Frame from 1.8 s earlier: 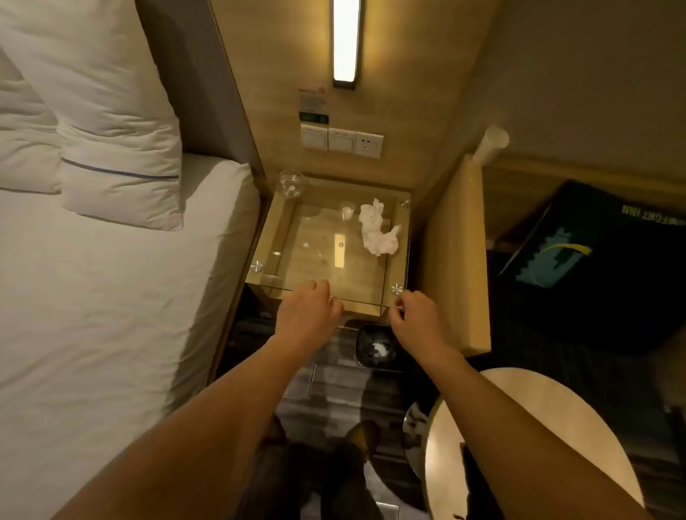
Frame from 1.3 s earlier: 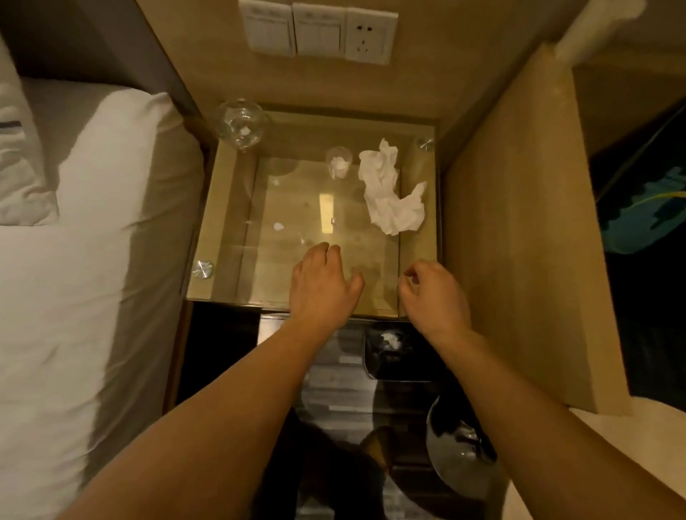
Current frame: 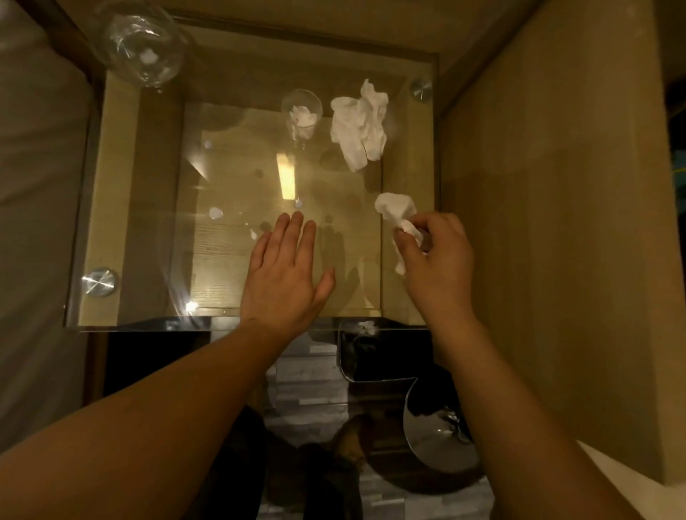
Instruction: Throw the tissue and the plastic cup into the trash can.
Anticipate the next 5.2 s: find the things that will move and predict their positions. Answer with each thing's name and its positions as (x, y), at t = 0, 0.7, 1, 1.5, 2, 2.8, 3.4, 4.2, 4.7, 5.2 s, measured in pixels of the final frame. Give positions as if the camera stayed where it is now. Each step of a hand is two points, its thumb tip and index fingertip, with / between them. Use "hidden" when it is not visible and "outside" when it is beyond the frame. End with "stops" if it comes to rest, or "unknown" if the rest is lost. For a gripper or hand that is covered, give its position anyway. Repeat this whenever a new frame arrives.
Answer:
small crumpled white tissue: (400, 220) (372, 351) (366, 336) (366, 336) (366, 336) (366, 336) hidden hidden hidden hidden
large crumpled white tissue: (359, 124) (359, 124) (359, 124) (359, 124) (356, 146) (401, 358) (364, 338) stops
small clear plastic cup: (302, 114) (302, 114) (302, 114) (302, 114) (302, 114) (302, 114) (302, 114) (318, 111) (438, 279) (406, 359)
right hand: (400, 232)/(402, 226) (388, 377)/(387, 354) (411, 368)/(414, 350) (378, 177)/(394, 148) (349, 149)/(357, 150) (399, 378)/(404, 359) (411, 281)/(411, 266) (293, 126)/(314, 91) (415, 293)/(444, 251) (388, 366)/(412, 342)

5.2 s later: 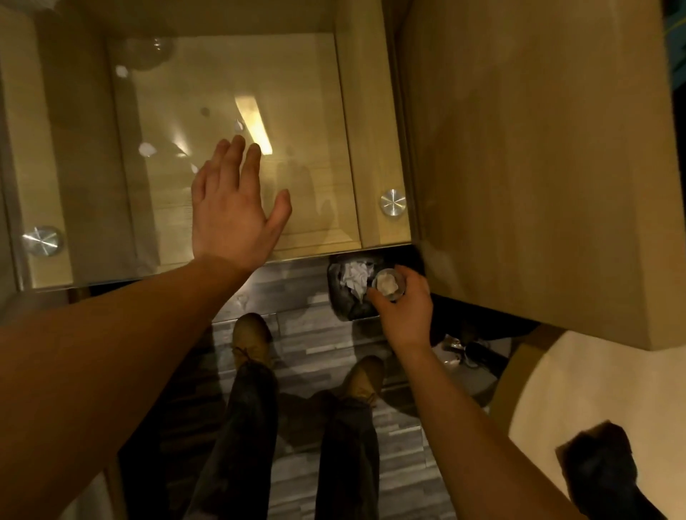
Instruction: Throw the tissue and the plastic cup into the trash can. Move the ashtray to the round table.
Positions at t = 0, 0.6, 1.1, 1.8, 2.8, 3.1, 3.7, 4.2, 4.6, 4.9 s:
small clear plastic cup: (388, 284) (336, 281) hidden hidden hidden hidden hidden hidden hidden hidden
round glass ashtray: outside outside outside outside (126, 3) (337, 238) (659, 503) outside outside outside
left hand: (281, 186)/(246, 144) (251, 192)/(242, 175) outside outside (67, 12)/(79, 24) (301, 254)/(303, 229) (638, 519)/(623, 465) outside (685, 457)/(662, 430) outside/(651, 403)
right hand: (369, 293)/(393, 266) (390, 273)/(397, 261) outside outside (175, 37)/(178, 29) (369, 265)/(374, 247) outside outside outside outside

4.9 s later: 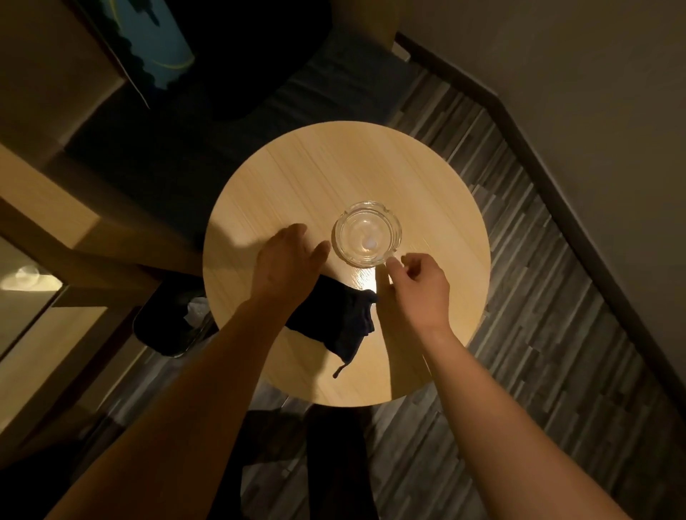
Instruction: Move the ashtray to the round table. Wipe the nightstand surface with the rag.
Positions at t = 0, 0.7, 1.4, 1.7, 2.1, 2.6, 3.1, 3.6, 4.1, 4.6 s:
dark cloth rag: (336, 318) (323, 314) (102, 349) outside outside outside outside outside outside outside
left hand: (325, 240)/(302, 227) (298, 299)/(282, 294) (50, 354)/(53, 355) outside outside outside outside outside outside outside
right hand: (393, 259)/(401, 259) (339, 310)/(351, 321) (105, 334)/(127, 339) outside outside outside outside outside outside outside

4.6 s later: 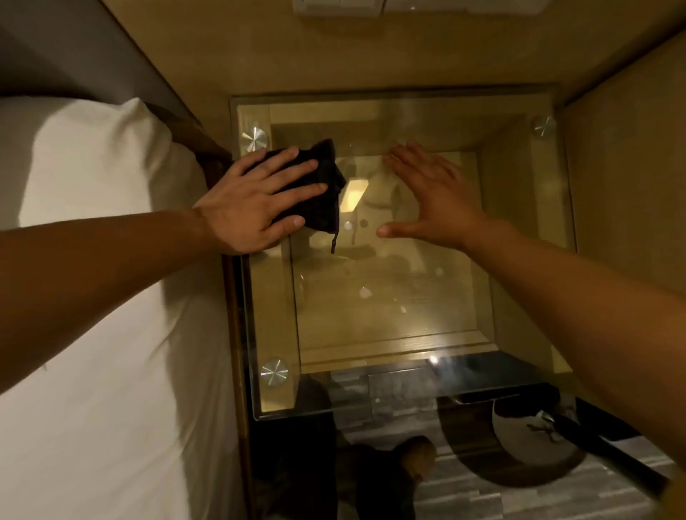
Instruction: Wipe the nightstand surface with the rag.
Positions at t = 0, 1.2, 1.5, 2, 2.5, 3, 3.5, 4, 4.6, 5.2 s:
dark cloth rag: (300, 190) (311, 356) (313, 390) (426, 423) (422, 310) (353, 94) (321, 128) (332, 155) (362, 235) (373, 307)
left hand: (303, 216)/(319, 181) (317, 386)/(326, 343) (317, 420)/(331, 381) (416, 408)/(424, 374) (395, 292)/(397, 257) (316, 274)/(301, 229) stops
right hand: (376, 228)/(389, 154) (408, 344)/(458, 261) (410, 346)/(460, 261) (487, 369)/(431, 354) (420, 306)/(405, 282) (361, 133)/(357, 100) (329, 144)/(306, 122) (342, 175)/(317, 153) (370, 257)/(344, 234) (385, 330)/(359, 305)

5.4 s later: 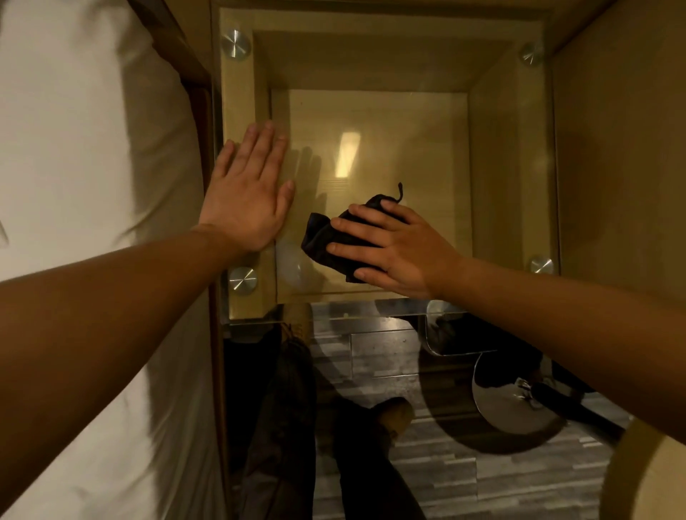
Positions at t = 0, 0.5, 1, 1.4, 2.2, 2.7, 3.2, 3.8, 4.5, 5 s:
dark cloth rag: (348, 238) (352, 278) (367, 326) (458, 195) (414, 43) (418, 124) (424, 215) (430, 297) (576, 126) (508, 32)
left hand: (292, 178)/(279, 132) (292, 179)/(280, 133) (324, 181)/(312, 132) (367, 180)/(356, 137) (362, 184)/(352, 141) (363, 179)/(352, 136) (365, 178)/(354, 133) (367, 181)/(354, 136) (446, 199)/(436, 160) (443, 201)/(433, 160)
right hand: (357, 262)/(335, 237) (361, 314)/(337, 280) (392, 334)/(356, 335) (464, 187)/(441, 154) (409, 60)/(391, 30) (420, 148)/(400, 117) (430, 242)/(410, 215) (452, 314)/(424, 300) (591, 119)/(574, 94) (505, 54)/(488, 29)

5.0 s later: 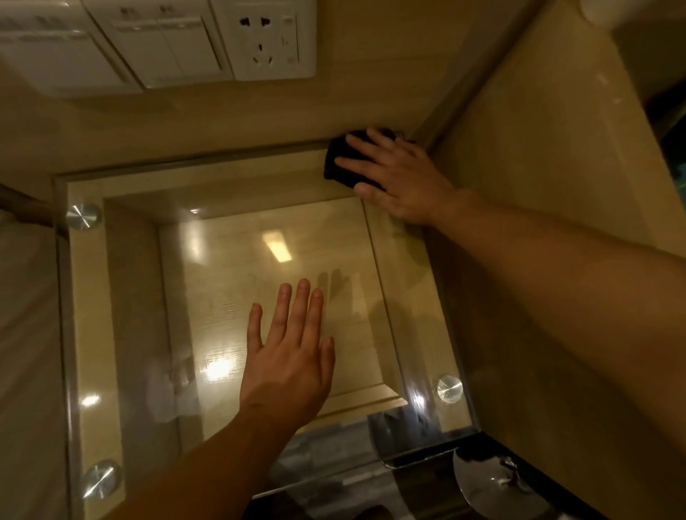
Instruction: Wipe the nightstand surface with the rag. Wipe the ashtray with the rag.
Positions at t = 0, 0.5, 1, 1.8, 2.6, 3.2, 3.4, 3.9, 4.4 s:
dark cloth rag: (360, 160) (380, 237) (405, 338) (442, 507) outside outside outside stops
left hand: (326, 336)/(311, 292) (323, 333)/(310, 288) (326, 334)/(310, 289) (381, 425)/(375, 365) outside outside outside outside outside
right hand: (355, 186)/(340, 161) (381, 266)/(361, 241) (410, 376)/(388, 345) (458, 511)/(426, 482) outside outside outside outside outside

